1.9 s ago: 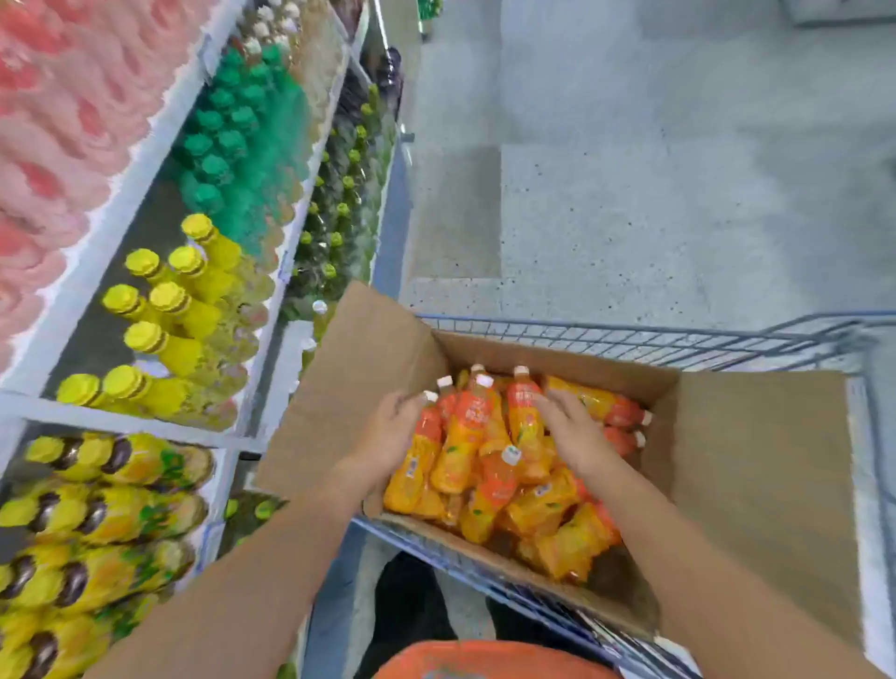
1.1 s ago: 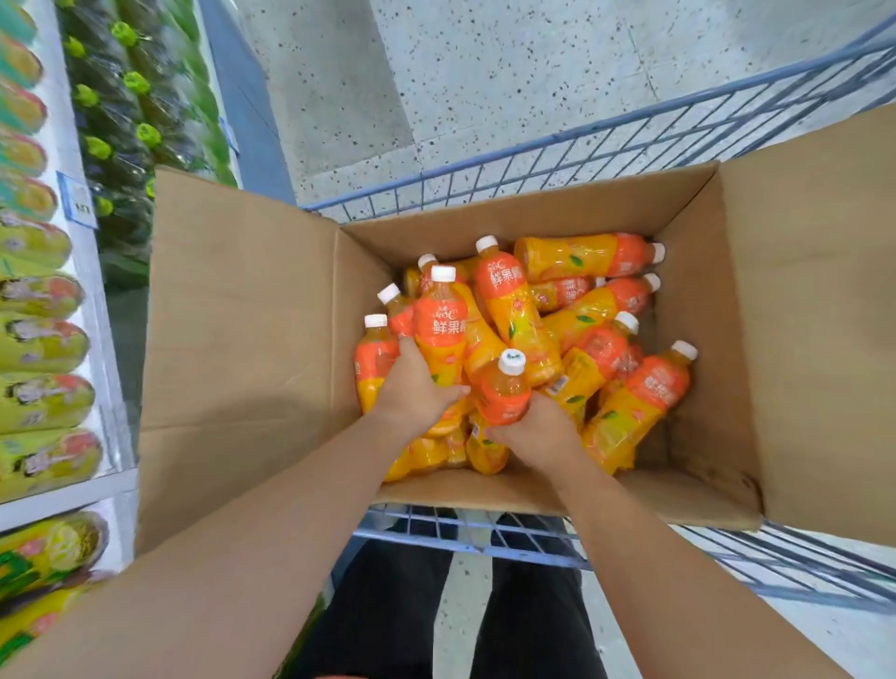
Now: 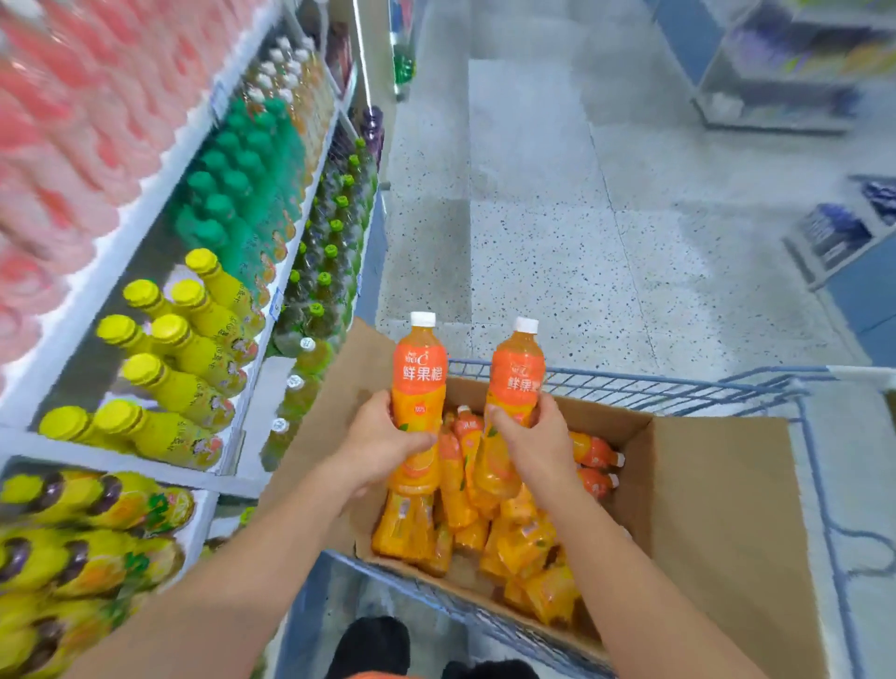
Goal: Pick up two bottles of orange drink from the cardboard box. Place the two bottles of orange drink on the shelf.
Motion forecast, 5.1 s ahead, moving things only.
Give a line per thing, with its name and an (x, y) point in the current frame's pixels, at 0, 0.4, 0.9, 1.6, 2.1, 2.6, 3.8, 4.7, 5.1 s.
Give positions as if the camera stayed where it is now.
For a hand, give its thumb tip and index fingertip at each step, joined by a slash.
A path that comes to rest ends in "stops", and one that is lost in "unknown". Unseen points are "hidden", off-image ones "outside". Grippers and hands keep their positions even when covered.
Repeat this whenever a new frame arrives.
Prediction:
orange drink bottle: (417, 403) (288, 384) hidden hidden hidden hidden hidden hidden hidden
orange drink bottle: (511, 406) (407, 336) outside hidden hidden hidden hidden hidden hidden
left hand: (436, 439)/(415, 406) (324, 420)/(284, 382) outside unknown
right hand: (487, 406)/(506, 393) (368, 349)/(391, 323) outside unknown

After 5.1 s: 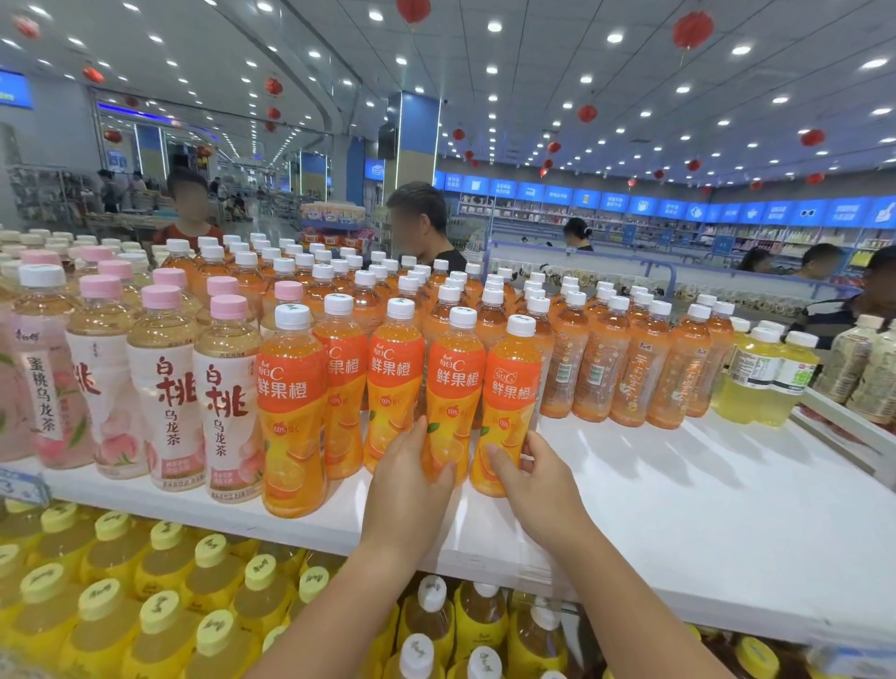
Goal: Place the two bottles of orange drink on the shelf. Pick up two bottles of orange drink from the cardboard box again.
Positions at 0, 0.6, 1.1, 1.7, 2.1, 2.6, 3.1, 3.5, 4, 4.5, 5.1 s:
left hand: (459, 453)/(441, 413) (481, 465)/(471, 428) outside unknown
right hand: (488, 440)/(492, 431) (520, 474)/(533, 451) outside unknown

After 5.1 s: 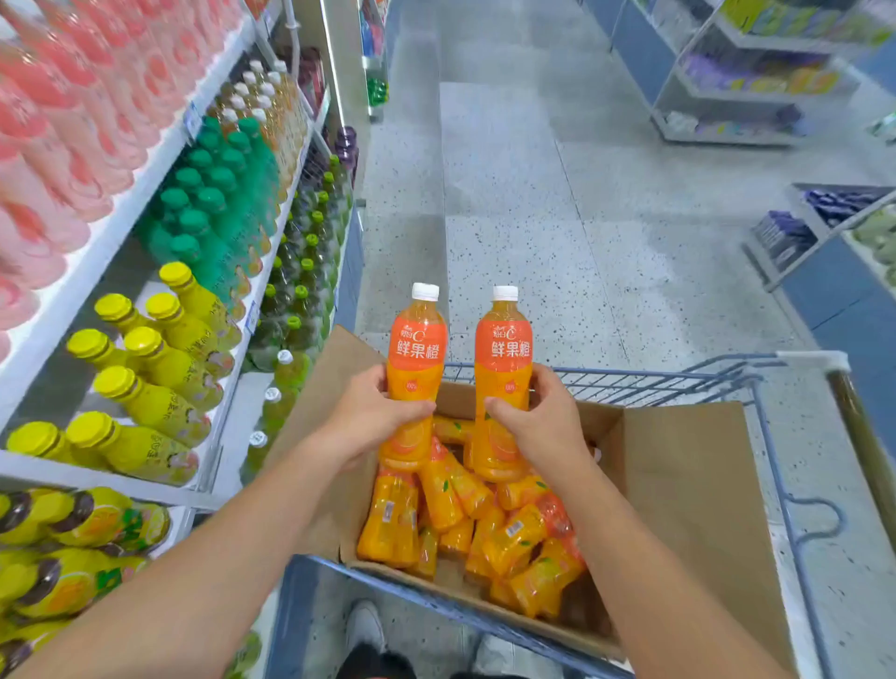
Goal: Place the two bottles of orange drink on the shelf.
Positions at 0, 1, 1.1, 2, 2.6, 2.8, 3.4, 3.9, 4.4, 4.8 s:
orange drink bottle: (413, 378) outside hidden hidden hidden hidden hidden hidden hidden hidden
orange drink bottle: (501, 384) outside outside hidden hidden hidden hidden hidden hidden hidden
right hand: (483, 397)/(504, 372) outside unknown

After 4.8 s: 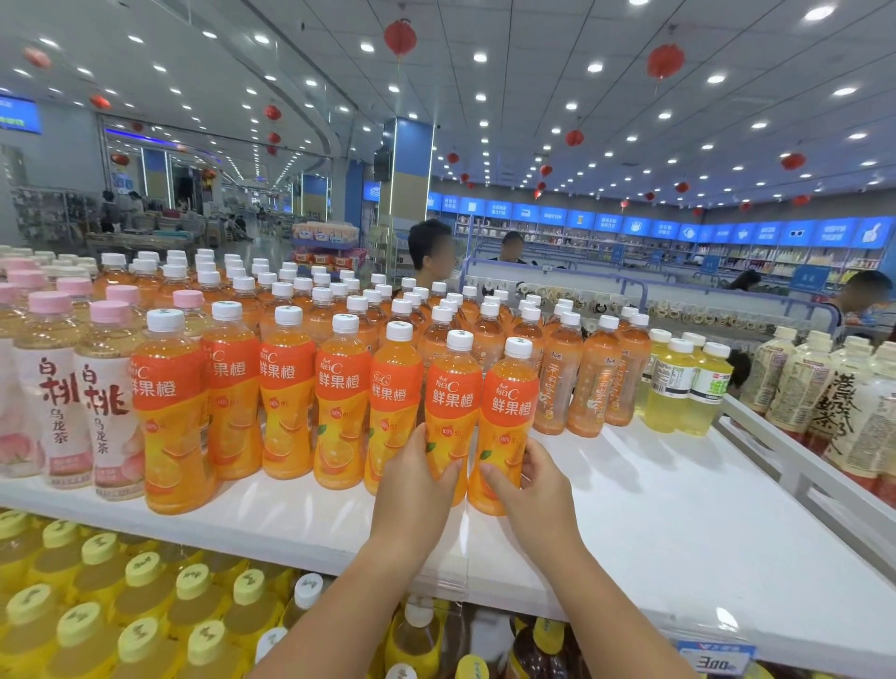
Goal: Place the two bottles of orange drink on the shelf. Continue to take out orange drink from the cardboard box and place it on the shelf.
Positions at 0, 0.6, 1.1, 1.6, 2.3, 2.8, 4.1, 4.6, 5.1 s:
left hand: (464, 452)/(452, 422) (458, 467)/(452, 444) (490, 507)/(475, 471) outside unknown
right hand: (485, 467)/(496, 444) (489, 470)/(497, 456) (529, 507)/(544, 483) outside unknown

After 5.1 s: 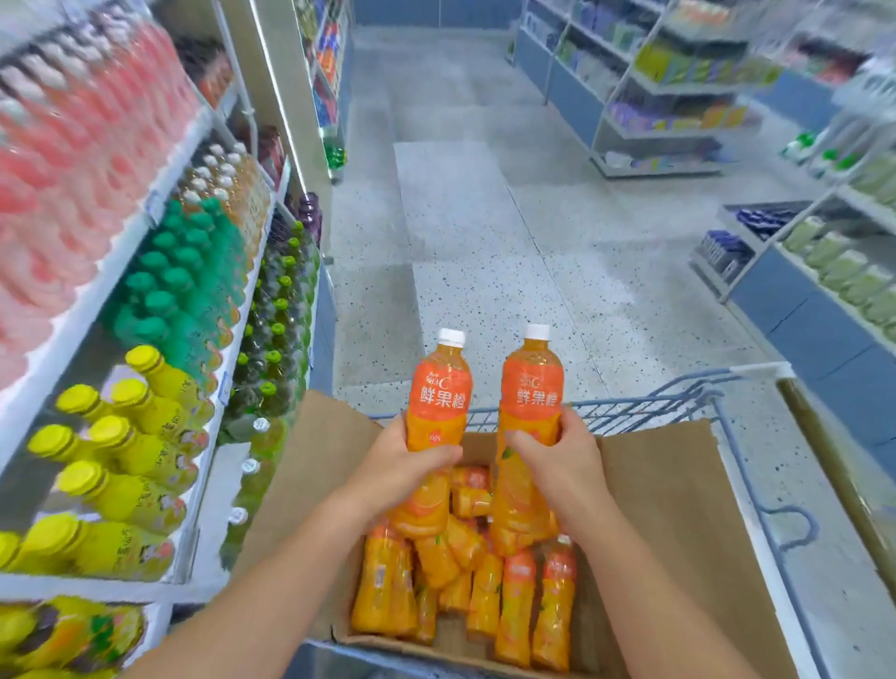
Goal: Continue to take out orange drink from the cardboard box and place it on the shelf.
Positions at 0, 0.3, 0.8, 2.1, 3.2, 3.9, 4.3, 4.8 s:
orange drink bottle: (433, 433) (342, 370) hidden hidden hidden hidden hidden hidden
orange drink bottle: (528, 431) (457, 347) outside hidden hidden hidden hidden hidden
left hand: (465, 455)/(442, 426) (382, 389)/(359, 357) outside unknown
right hand: (506, 436)/(522, 423) (426, 352)/(441, 328) outside unknown

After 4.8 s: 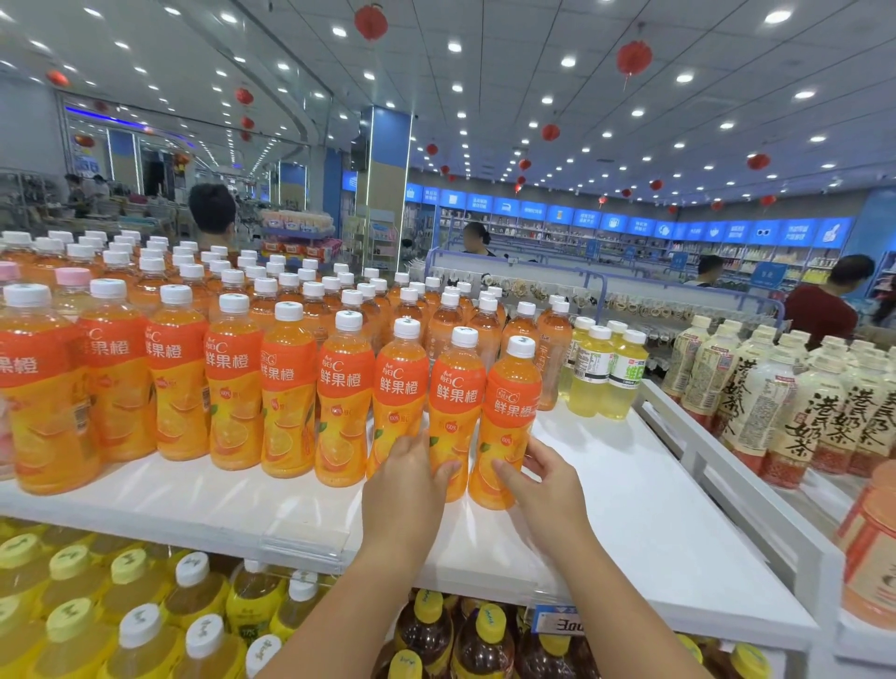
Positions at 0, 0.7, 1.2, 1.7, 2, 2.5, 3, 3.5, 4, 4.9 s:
left hand: (460, 452)/(437, 425) (465, 479)/(444, 458) (551, 532)/(529, 499) outside outside unknown
right hand: (495, 459)/(500, 435) (522, 468)/(528, 459) (620, 533)/(609, 510) outside unknown

